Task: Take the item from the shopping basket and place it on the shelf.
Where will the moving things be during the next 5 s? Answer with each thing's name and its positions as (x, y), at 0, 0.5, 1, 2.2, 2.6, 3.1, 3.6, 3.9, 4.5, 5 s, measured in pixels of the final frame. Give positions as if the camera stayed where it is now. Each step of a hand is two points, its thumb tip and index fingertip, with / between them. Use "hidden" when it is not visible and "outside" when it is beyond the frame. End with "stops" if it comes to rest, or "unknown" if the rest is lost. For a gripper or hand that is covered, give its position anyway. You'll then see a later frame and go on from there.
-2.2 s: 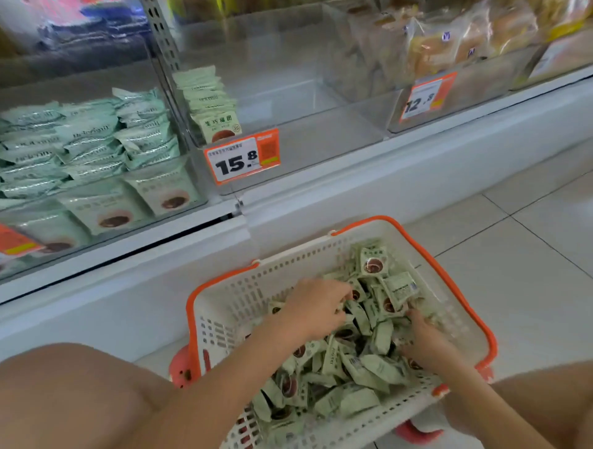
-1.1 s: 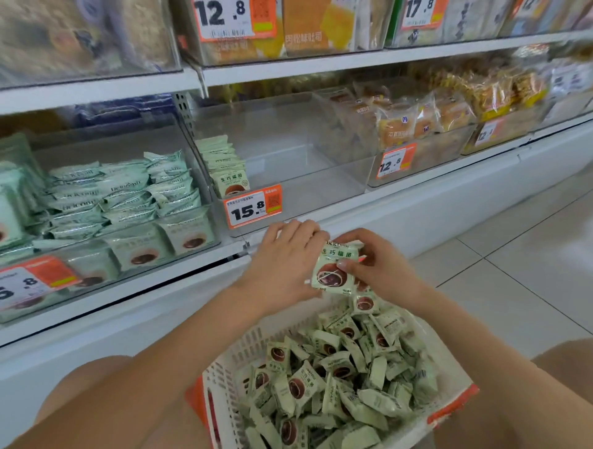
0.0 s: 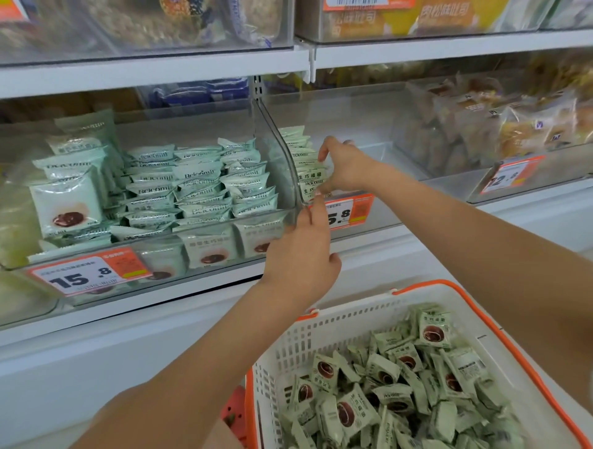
pale green snack packet: hidden hidden hidden (439, 310) (437, 296) (381, 240) (327, 182) (318, 190) stops
left hand: (333, 246)/(319, 185) (404, 327)/(413, 299) (406, 391)/(402, 387) (431, 334)/(406, 284) (445, 350)/(436, 243) (365, 253)/(359, 199) (308, 211)/(304, 183) (308, 201)/(304, 185) (347, 286)/(368, 268) (399, 328)/(413, 318)
right hand: (315, 191)/(322, 159) (439, 340)/(449, 316) outside/(430, 426) (450, 315)/(450, 281) (457, 283)/(435, 265) (392, 223)/(375, 208) (334, 184)/(323, 172) (323, 193)/(318, 177) (468, 271)/(471, 260) outside/(459, 399)

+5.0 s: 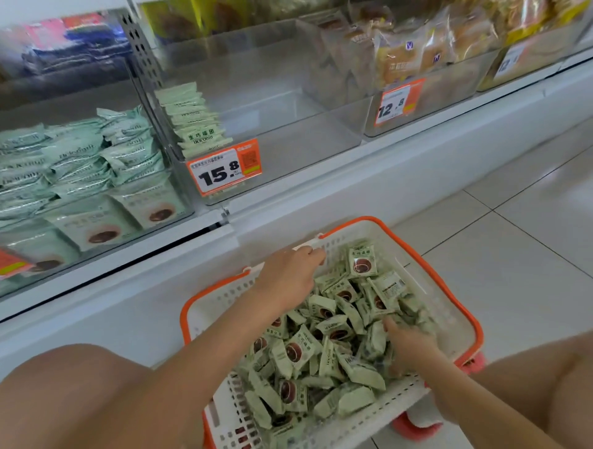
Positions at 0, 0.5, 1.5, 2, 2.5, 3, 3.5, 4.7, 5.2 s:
pale green snack packet: (208, 149) (208, 149) (208, 149) (224, 153) (217, 152) hidden hidden hidden hidden
pale green snack packet: hidden (361, 309) (293, 244) (265, 65) (230, 93) (194, 135) (210, 143) stops
left hand: (310, 265)/(323, 253) (328, 291)/(339, 253) (297, 232)/(275, 200) (217, 149)/(245, 146) (204, 165)/(234, 127) (196, 133)/(206, 132) (206, 148)/(204, 137) (311, 313)/(317, 301) (314, 327)/(317, 317)
right hand: (397, 365)/(386, 315) (360, 299)/(373, 290) (301, 237)/(292, 221) (277, 64)/(278, 51) (241, 99)/(237, 78) (211, 148)/(207, 137) (230, 136)/(231, 125) (411, 356)/(398, 322) (384, 335)/(389, 337)

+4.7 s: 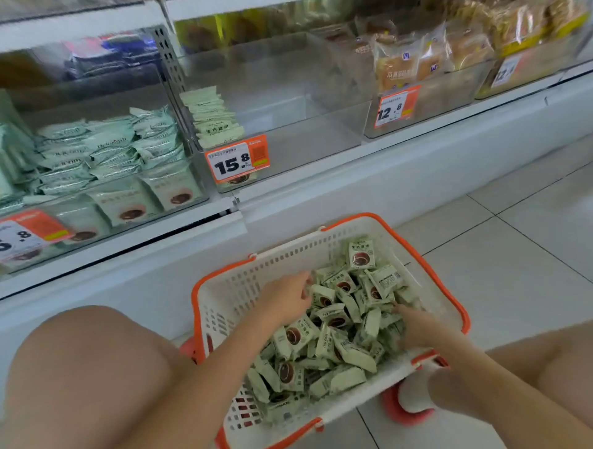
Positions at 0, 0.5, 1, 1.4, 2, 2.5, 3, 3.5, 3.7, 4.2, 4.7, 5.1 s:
pale green snack packet: hidden (372, 325) (351, 312) (302, 242) (284, 209) (286, 228) (312, 95) (245, 87) (235, 97) (242, 100) (238, 100) (236, 96)
left hand: (309, 294)/(315, 284) (312, 309)/(315, 301) (320, 320)/(319, 290) (314, 247)/(317, 236) (281, 165)/(296, 197) (287, 188)/(296, 214) (250, 153)/(238, 138) (237, 155)/(231, 143) stops
right hand: (401, 340)/(392, 310) (378, 322)/(383, 324) (344, 304)/(372, 293) (317, 217)/(318, 229) (300, 216)/(284, 163) (288, 215)/(282, 183) (323, 91)/(325, 75) (245, 78)/(244, 70) (240, 95)/(235, 83) (248, 94)/(243, 84) (239, 95)/(238, 77) (243, 81)/(239, 70)

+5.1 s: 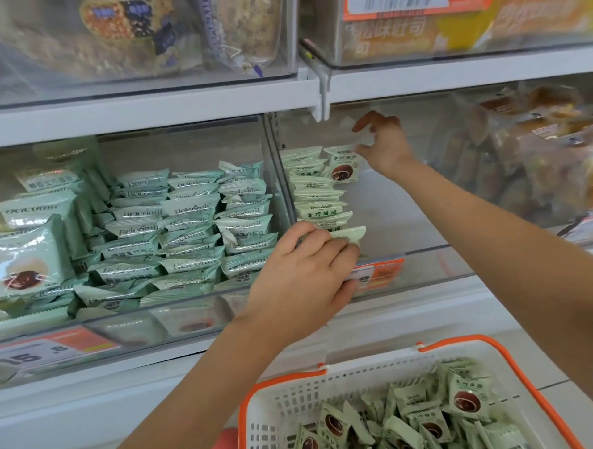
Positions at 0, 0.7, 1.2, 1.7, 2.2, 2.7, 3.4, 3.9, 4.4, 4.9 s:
pale green snack packet: hidden hidden outside outside (435, 174) (350, 171) (347, 174) (345, 167) stops
left hand: (350, 270)/(344, 247) outside/(403, 443) outside outside/(506, 408) (353, 303)/(353, 227) (346, 285)/(345, 240) (343, 282)/(344, 243) (351, 302)/(365, 252) outside/(374, 431) outside
right hand: (357, 146)/(354, 131) outside outside outside/(497, 433) (433, 165)/(435, 148) (351, 168)/(357, 143) (351, 170)/(360, 145) (493, 238)/(487, 213) outside outside/(422, 439)

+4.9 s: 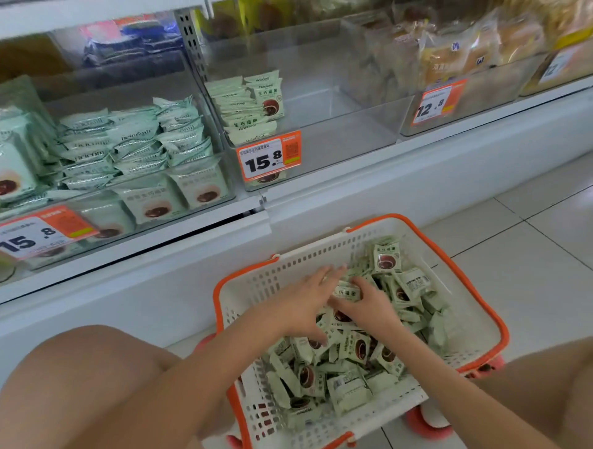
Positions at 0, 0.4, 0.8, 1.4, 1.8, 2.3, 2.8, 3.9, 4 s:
pale green snack packet: (345, 301) (356, 275) (351, 221) (296, 88) (273, 105) stops
left hand: (331, 341)/(349, 263) (354, 306)/(354, 232) (337, 242)/(349, 165) (271, 170)/(274, 133) (269, 148)/(278, 130) (268, 155)/(276, 131) (267, 150)/(274, 132) (331, 328)/(327, 322) (336, 323)/(332, 316)
right hand: (326, 296)/(346, 276) (347, 292)/(352, 248) (349, 234)/(353, 190) (297, 93)/(300, 67) (275, 112)/(270, 88) (274, 114)/(274, 87) (281, 79)/(292, 51) (365, 308)/(374, 297) (375, 308)/(376, 306)

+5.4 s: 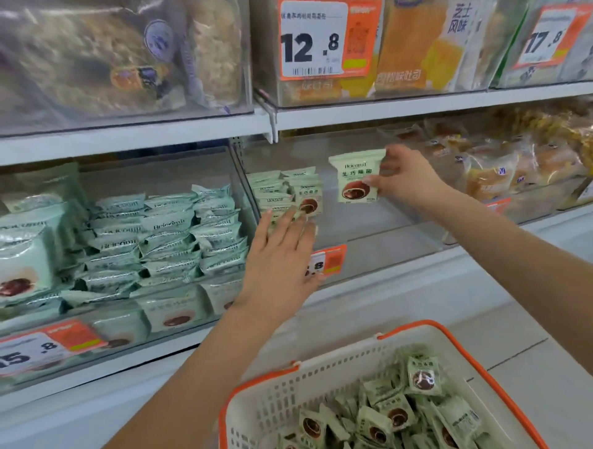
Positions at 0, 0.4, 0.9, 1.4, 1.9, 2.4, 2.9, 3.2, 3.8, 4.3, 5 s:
pale green snack packet: (357, 178) (316, 204) (315, 204) (308, 196) stops
pale green snack packet: hidden hidden hidden hidden hidden (382, 434) (425, 414) (434, 326) (317, 209) (315, 211) (314, 213)
left hand: (321, 280)/(304, 227) (304, 272)/(303, 238) (301, 273)/(300, 243) (345, 322)/(371, 304) outside/(368, 433) (355, 446)/(374, 387) outside/(411, 368) (372, 331)/(383, 275) (302, 290)/(326, 252) (299, 292)/(323, 249) (303, 296)/(323, 247)
right hand: (363, 180)/(369, 162) (323, 207)/(322, 193) (318, 206)/(328, 184) (419, 352)/(424, 343) outside/(399, 443) (391, 425)/(389, 413) (437, 388)/(421, 377) (433, 317)/(449, 299) (319, 209)/(316, 194) (318, 212)/(315, 194) (362, 180)/(367, 171)

